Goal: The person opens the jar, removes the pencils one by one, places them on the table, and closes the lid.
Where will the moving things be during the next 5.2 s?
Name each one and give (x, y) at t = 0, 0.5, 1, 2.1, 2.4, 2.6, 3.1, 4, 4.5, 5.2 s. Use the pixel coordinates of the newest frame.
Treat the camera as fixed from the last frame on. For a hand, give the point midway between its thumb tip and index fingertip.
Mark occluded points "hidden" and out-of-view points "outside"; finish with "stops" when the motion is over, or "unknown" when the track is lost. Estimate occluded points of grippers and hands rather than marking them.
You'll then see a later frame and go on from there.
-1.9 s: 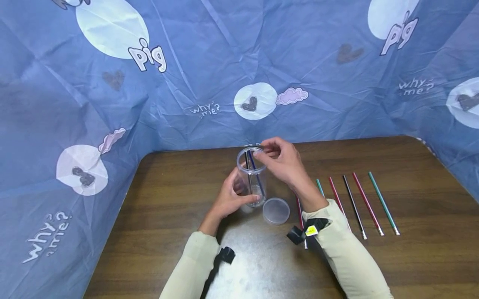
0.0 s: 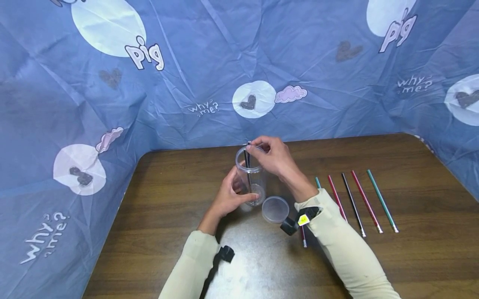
dark blue pencil: (249, 169) (248, 163) (251, 157) (260, 128) (269, 117) (274, 113) (300, 113) (324, 150) (337, 149) (402, 149)
right hand: (246, 147) (247, 145) (250, 133) (257, 109) (267, 100) (272, 95) (295, 95) (317, 129) (334, 129) (399, 124)

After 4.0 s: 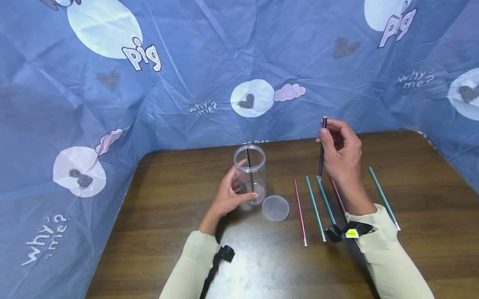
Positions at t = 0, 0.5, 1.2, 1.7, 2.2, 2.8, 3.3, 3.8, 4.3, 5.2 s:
dark blue pencil: (323, 148) (336, 147) (404, 145) (412, 172) (405, 184) (400, 190) (398, 194) (396, 194) (398, 199) (398, 199)
right hand: (315, 127) (333, 127) (399, 121) (394, 142) (388, 160) (383, 171) (380, 175) (379, 175) (379, 168) (326, 145)

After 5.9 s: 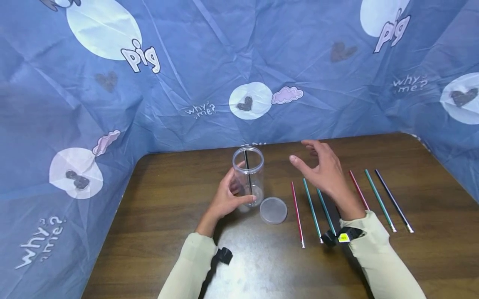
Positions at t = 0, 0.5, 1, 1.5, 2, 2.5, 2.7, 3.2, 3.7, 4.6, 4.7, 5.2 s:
black pencil: (249, 176) (249, 176) (249, 176) (249, 176) (249, 176) (250, 175) (250, 175) (245, 170) (246, 167) (252, 151) (254, 147) (261, 139)
right hand: (292, 150) (275, 157) (258, 155) (245, 152) (243, 154) (244, 154) (244, 154) (243, 152) (243, 147) (248, 129) (249, 125) (254, 114)

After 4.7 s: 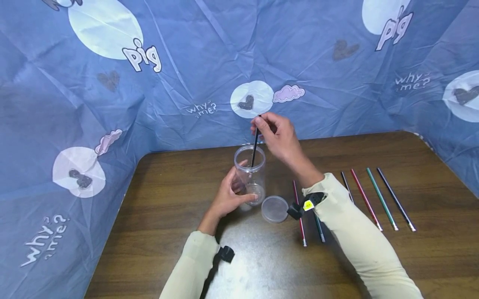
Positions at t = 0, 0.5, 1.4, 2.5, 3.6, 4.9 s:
black pencil: (255, 145) (262, 138) (278, 111) (348, 135) (426, 177) (433, 187)
right hand: (251, 124) (255, 113) (284, 79) (352, 105) (431, 146) (427, 153)

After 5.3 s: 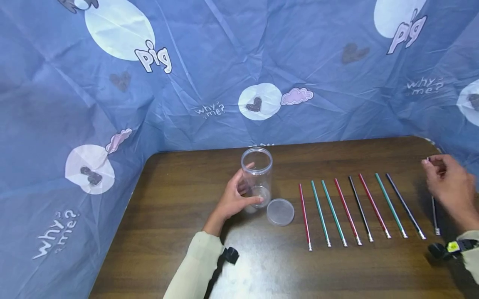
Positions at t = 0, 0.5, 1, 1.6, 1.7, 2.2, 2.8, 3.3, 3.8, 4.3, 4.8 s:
black pencil: (433, 197) (423, 204) (423, 206) stops
right hand: (419, 160) (399, 170) (398, 177) (396, 177) (397, 177) (400, 171) (365, 154) (322, 158) (277, 176) (265, 189) (268, 199)

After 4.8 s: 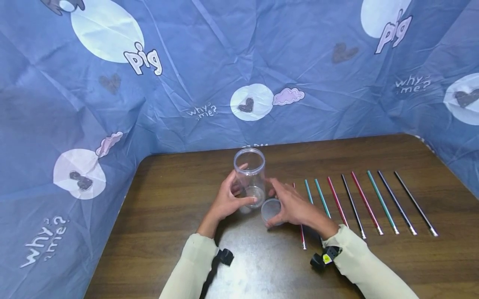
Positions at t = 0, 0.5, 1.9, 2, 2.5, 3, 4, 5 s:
clear round plastic jar lid: (274, 212) (275, 212) (291, 156) (289, 154) (265, 154) (247, 158) stops
right hand: (261, 200) (266, 205) (286, 155) (286, 153) (262, 153) (245, 157) stops

